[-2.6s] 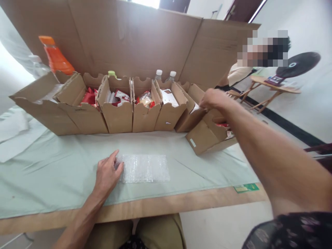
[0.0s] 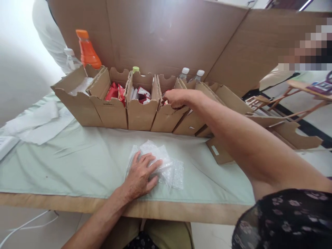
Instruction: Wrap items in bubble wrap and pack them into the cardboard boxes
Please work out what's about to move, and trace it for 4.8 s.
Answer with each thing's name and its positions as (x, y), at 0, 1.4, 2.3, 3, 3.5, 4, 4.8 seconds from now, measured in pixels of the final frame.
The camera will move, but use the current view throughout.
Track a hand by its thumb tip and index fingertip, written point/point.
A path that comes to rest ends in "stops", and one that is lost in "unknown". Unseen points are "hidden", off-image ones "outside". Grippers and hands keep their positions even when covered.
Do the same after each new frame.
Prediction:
square bubble wrap sheet: (163, 174) (166, 172) (168, 173) (170, 179) (165, 176) (167, 173) (129, 161)
white bubble wrap piece: (82, 86) (82, 86) (82, 86) (82, 86) hidden hidden (121, 147)
small bubble wrap piece: (155, 163) (157, 162) (157, 163) hidden hidden hidden (122, 155)
small bubble wrap piece: (155, 154) (154, 157) (156, 158) hidden hidden hidden (126, 153)
small bubble wrap piece: (133, 93) (135, 89) (157, 156) (147, 156) (157, 155) (152, 157) (121, 152)
left hand: (153, 175)/(161, 163) (160, 176)/(161, 155) (159, 171)/(157, 152) (159, 172)/(149, 149) (157, 169)/(153, 149) (158, 174)/(149, 148) (116, 155)/(100, 137)
right hand: (170, 109)/(161, 108) (131, 87)/(134, 85) (119, 94)/(113, 96) (149, 156)/(150, 161) unknown

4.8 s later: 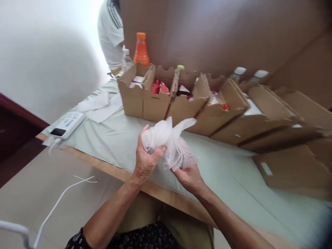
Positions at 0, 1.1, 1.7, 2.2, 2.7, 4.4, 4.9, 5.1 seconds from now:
open cardboard box with red packets and white label: (297, 171) (297, 171) (297, 171) (297, 171) outside (252, 150) stops
square bubble wrap sheet: (174, 151) (109, 109) (105, 107) stops
white bubble wrap piece: (165, 137) (109, 103) (107, 102) (107, 102) (107, 102) (107, 102) hidden hidden
small bubble wrap piece: (167, 144) (108, 106) hidden hidden hidden hidden hidden hidden
small bubble wrap piece: (167, 144) (108, 106) hidden hidden hidden hidden hidden hidden
small bubble wrap piece: (166, 142) (108, 106) hidden hidden hidden hidden hidden hidden
left hand: (164, 143)/(148, 125) (95, 97)/(88, 91) unknown
right hand: (164, 159)/(169, 135) (121, 129)/(118, 113) (175, 168)/(170, 154) outside outside (211, 184)/(207, 180) (126, 131)/(119, 125) (121, 120)/(116, 111)

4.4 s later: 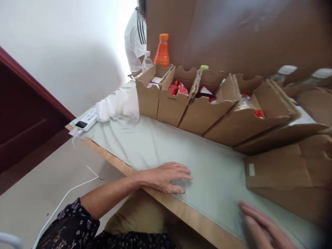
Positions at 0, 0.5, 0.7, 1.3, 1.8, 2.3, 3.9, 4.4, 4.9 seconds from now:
square bubble wrap sheet: (123, 105) (123, 105) (123, 105) (123, 105) (123, 105) (133, 118) (191, 178) (209, 202) (216, 207)
long bubble wrap strip: hidden hidden (132, 112) (177, 144) (193, 167) (189, 159) (176, 154) (179, 156) (117, 105)
left hand: (185, 195)/(194, 183) (182, 186)/(188, 181) (182, 186)/(186, 181) (176, 176)/(179, 160) (136, 131)/(136, 128) (140, 132)/(140, 133) (182, 194)/(180, 199) (152, 142)/(149, 138) (103, 108)/(95, 109)
right hand: (233, 208)/(228, 201) (139, 131)/(134, 125) (136, 120)/(133, 111) (232, 170)/(235, 161) (243, 197)/(240, 191) (236, 193)/(235, 188) (232, 191)/(238, 181) (216, 199)/(211, 187) (227, 206)/(223, 197)

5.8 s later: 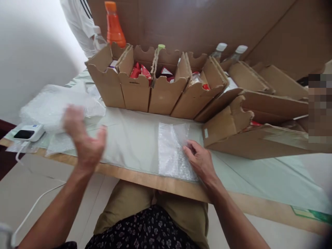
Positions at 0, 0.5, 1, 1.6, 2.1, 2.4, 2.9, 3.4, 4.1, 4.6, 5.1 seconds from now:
square bubble wrap sheet: (175, 151) (183, 164) (169, 150) (172, 149) (180, 154) (186, 162) (186, 158) (187, 156) (180, 155) (180, 154) (198, 159)
left hand: (107, 128)/(85, 106) (162, 156)/(162, 138) (142, 155)/(142, 140) (155, 148)/(153, 134) (138, 151)/(143, 128) (164, 162)/(164, 154) (167, 149)/(166, 134) (161, 147)/(160, 131) (158, 154)/(153, 137) (166, 164)/(171, 157) (173, 163)/(177, 147)
right hand: (184, 147)/(182, 143) (198, 155)/(190, 151) (181, 130)/(174, 117) (192, 157)/(188, 144) (203, 178)/(194, 172) (207, 180)/(206, 167) (207, 167)/(210, 157) (200, 166)/(209, 151) (195, 180)/(193, 165) (202, 173)/(195, 164) (232, 151)/(217, 141)

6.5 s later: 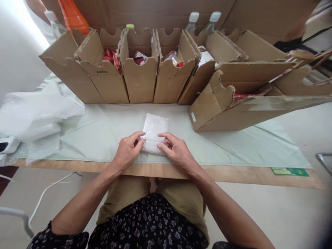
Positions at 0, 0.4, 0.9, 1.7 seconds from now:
square bubble wrap sheet: (156, 133) (155, 132) (158, 136) (168, 160)
left hand: (143, 140)/(146, 135) (145, 137)/(146, 132) (149, 136)/(152, 127) (169, 162)/(157, 131)
right hand: (159, 144)/(156, 136) (157, 150)/(154, 145) (160, 148)/(159, 137) (173, 162)/(170, 136)

